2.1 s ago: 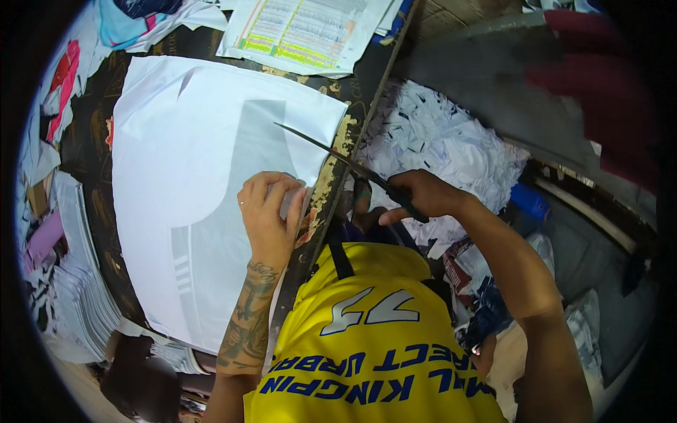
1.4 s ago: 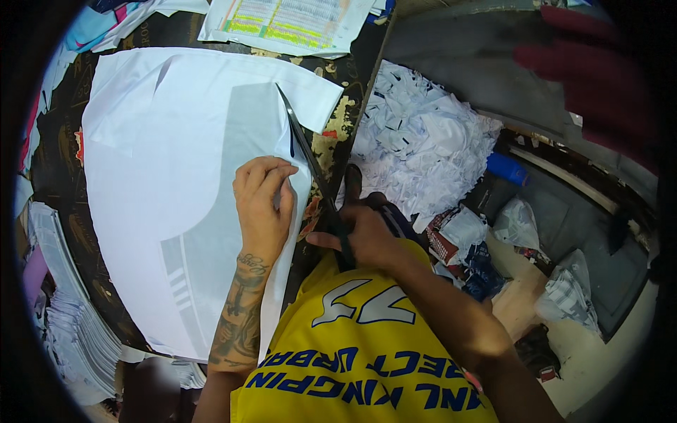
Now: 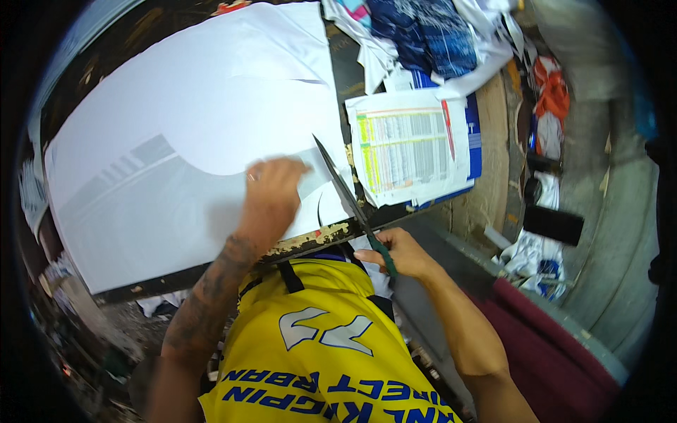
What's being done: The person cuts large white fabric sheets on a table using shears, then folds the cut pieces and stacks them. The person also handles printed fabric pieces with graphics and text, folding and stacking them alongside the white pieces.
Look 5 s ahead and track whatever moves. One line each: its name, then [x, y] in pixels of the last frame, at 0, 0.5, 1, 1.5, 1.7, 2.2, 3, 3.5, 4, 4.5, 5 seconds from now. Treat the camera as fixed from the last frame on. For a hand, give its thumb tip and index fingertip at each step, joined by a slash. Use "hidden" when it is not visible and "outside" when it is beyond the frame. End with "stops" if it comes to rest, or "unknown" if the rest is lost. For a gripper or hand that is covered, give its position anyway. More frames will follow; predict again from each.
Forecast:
large shears with dark green handles: [360, 217] [369, 140] [365, 137] [343, 144] [331, 155] [293, 199] [234, 200] [251, 122] [202, 117] [155, 134] [139, 141]
white fabric with pale grey jersey print: [175, 206] [188, 196] [197, 206] [199, 207] [192, 205] [178, 203] [170, 217] [156, 212] stops
left hand: [290, 188]/[306, 169] [341, 212]/[331, 186] [347, 211]/[333, 182] [347, 209]/[335, 182] [347, 211]/[335, 181] [246, 267]/[250, 259] [249, 278]/[257, 270] [193, 192]/[180, 164] [202, 194]/[189, 165] [211, 192]/[194, 162] [213, 192]/[200, 164]
right hand: [355, 260]/[381, 265] [416, 163]/[420, 138] [413, 165]/[423, 131] [382, 179]/[396, 144] [366, 193]/[385, 160] [304, 248]/[338, 224] [222, 250]/[250, 247] [275, 153]/[311, 128] [224, 138]/[258, 104] [168, 156]/[200, 117] [151, 168]/[167, 124]

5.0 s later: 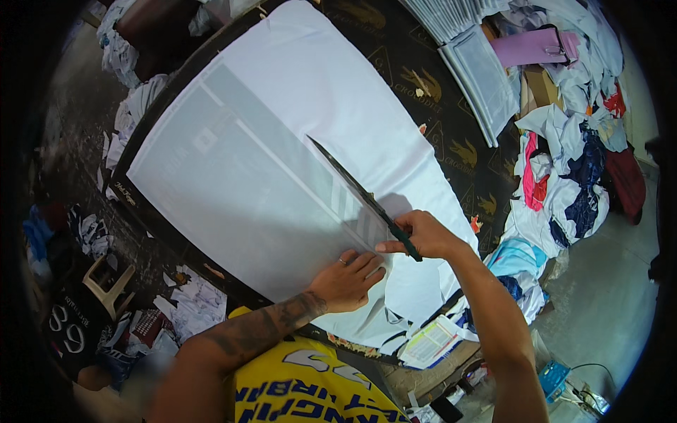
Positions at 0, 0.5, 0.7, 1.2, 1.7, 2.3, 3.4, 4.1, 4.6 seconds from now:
large shears with dark green handles: [372, 202] [341, 165] [325, 145] [297, 111] [371, 350] [311, 358] [276, 340] [311, 327] [327, 324]
white fabric with pale grey jersey print: [259, 196] [262, 201] [268, 202] [265, 194] [285, 203] [301, 234] [303, 211] [297, 220] [300, 226]
large white fabric offcut: hidden hidden hidden [338, 73] [436, 260] outside hidden hidden hidden
left hand: [364, 292]/[377, 272] [364, 299]/[376, 277] [366, 299]/[378, 277] [365, 292]/[381, 270] [420, 223]/[437, 192] [392, 306]/[402, 303] [336, 320]/[339, 317] [344, 300]/[359, 296] [344, 303]/[359, 296]
right hand: [372, 251]/[407, 244] [343, 220]/[386, 214] [322, 197]/[370, 190] [298, 156]/[340, 158] [344, 362]/[339, 372] [289, 362]/[277, 370] [249, 350]/[243, 345] [296, 329]/[276, 325] [319, 323]/[291, 324]

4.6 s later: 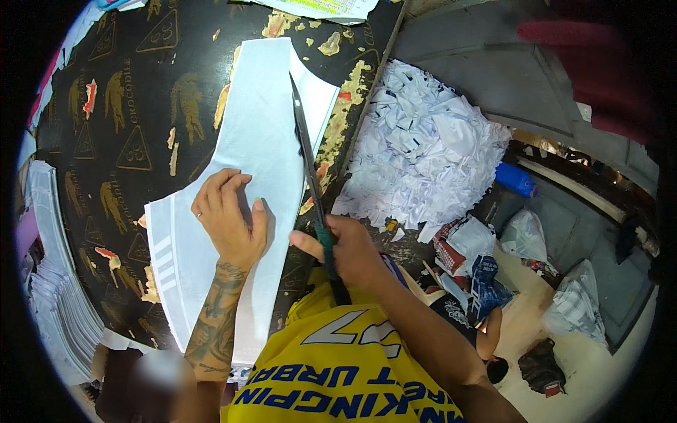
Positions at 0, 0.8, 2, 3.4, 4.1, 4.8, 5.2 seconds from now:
large shears with dark green handles: [314, 188] [309, 134] [332, 71] [376, 120] [359, 130] [332, 142] [340, 49]
white fabric with pale grey jersey print: [243, 211] [241, 215] [211, 251] [227, 262] [228, 257] [220, 263] [217, 275]
left hand: [260, 199]/[245, 177] [255, 198]/[246, 182] [199, 259]/[182, 265] [344, 186]/[335, 177] [343, 189]/[332, 177] [350, 190]/[332, 176] [319, 162]/[278, 155]
right hand: [290, 238]/[317, 247] [293, 185]/[317, 202] [371, 111]/[397, 103] [427, 142]/[425, 119] [414, 158]/[430, 117] [377, 175]/[397, 135] [405, 60]/[414, 34]

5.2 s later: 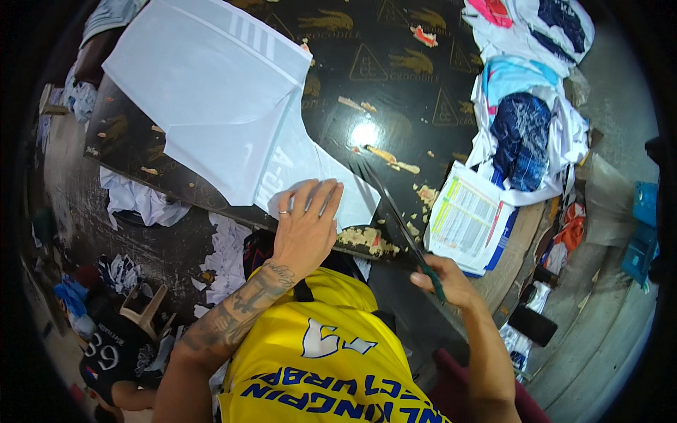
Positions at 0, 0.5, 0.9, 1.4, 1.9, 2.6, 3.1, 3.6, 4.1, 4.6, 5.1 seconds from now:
large shears with dark green handles: [407, 235] [393, 223] [414, 226] [331, 206] [312, 185] [295, 164] [288, 133] [293, 125] [439, 238] [374, 265] [385, 271]
white fabric with pale grey jersey print: [227, 111] [227, 117] [230, 110] [210, 90] [215, 84] [211, 79] [215, 74] [212, 76] [221, 82] [225, 95] [221, 97]
small triangular white fabric piece: [354, 199] [359, 212] [358, 206] stops
left hand: [328, 224]/[338, 193] [327, 231]/[346, 203] [247, 149]/[241, 121] [273, 154]/[272, 148] [289, 169]/[295, 161] [257, 162]/[272, 151] [253, 164]/[270, 151] [255, 165]/[270, 151] [368, 101]/[362, 85] [329, 150]/[333, 139] [324, 119]/[323, 115]
right hand: [407, 278]/[422, 281] [395, 257]/[404, 246] [405, 263]/[414, 262] [326, 254]/[342, 255] [293, 239]/[316, 249] [266, 213]/[288, 234] [251, 182]/[273, 209] [261, 164]/[279, 195] [406, 266]/[405, 269] [360, 293]/[376, 301] [372, 297]/[387, 301]

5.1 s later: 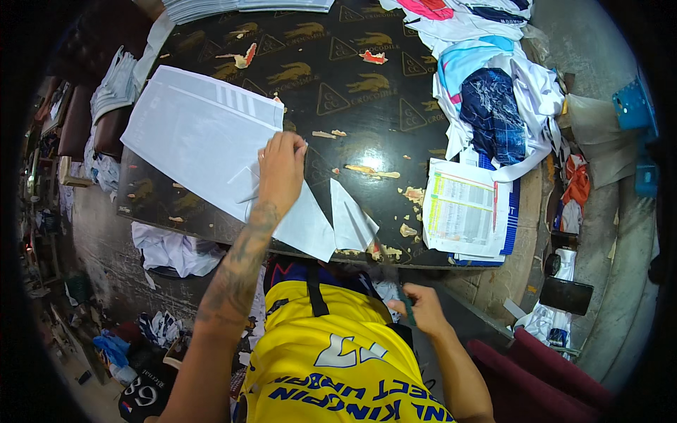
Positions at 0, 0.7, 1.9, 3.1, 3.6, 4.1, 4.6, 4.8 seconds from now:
large shears with dark green handles: [391, 275] [463, 208] stops
white fabric with pale grey jersey print: [222, 153] [215, 151] [187, 139] [177, 149] [187, 165] [195, 163] outside outside
small triangular white fabric piece: [350, 220] [350, 220] [197, 155] hidden hidden hidden hidden hidden
left hand: [305, 153]/[303, 150] [262, 186]/[251, 178] [191, 163]/[192, 165] [171, 185]/[148, 180] [193, 239]/[189, 241] [168, 186]/[159, 191] outside outside
right hand: [386, 303]/[405, 306] [374, 215]/[380, 199] [198, 123]/[205, 103] [181, 86]/[192, 77] [270, 159]/[274, 157] [242, 125]/[252, 112] outside outside

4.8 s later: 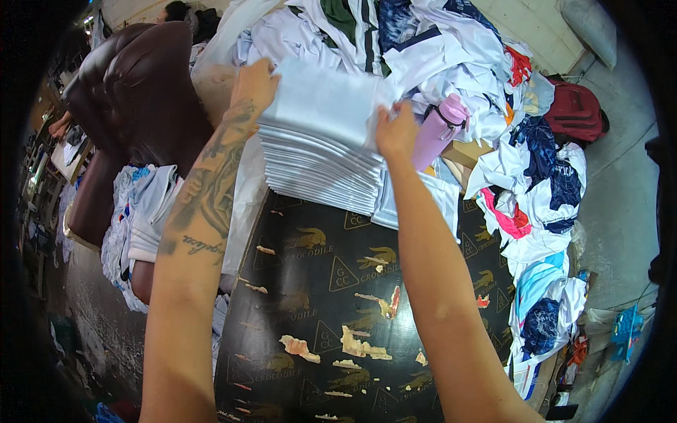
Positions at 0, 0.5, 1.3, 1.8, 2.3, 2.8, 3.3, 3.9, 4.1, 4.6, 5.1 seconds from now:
white fabric with pale grey jersey print: [320, 100] [329, 112] stops
white sheet with navy PHANTOM jersey print: [516, 153] [516, 153] [516, 153] [519, 148] [505, 236] outside outside [353, 376] [349, 362] [368, 342] [383, 336]
left hand: [275, 75]/[264, 69] [366, 312]/[365, 293] [402, 316]/[396, 287] [406, 315]/[398, 287] [404, 311]/[394, 285] outside unknown
right hand: [381, 103]/[395, 106] [500, 257]/[503, 260] [536, 180]/[530, 180] [513, 178]/[522, 175] [465, 340]/[465, 330] outside [572, 397]/[582, 392] outside/[400, 416] [409, 402]/[428, 378] [423, 375]/[448, 352] [496, 407]/[508, 398]

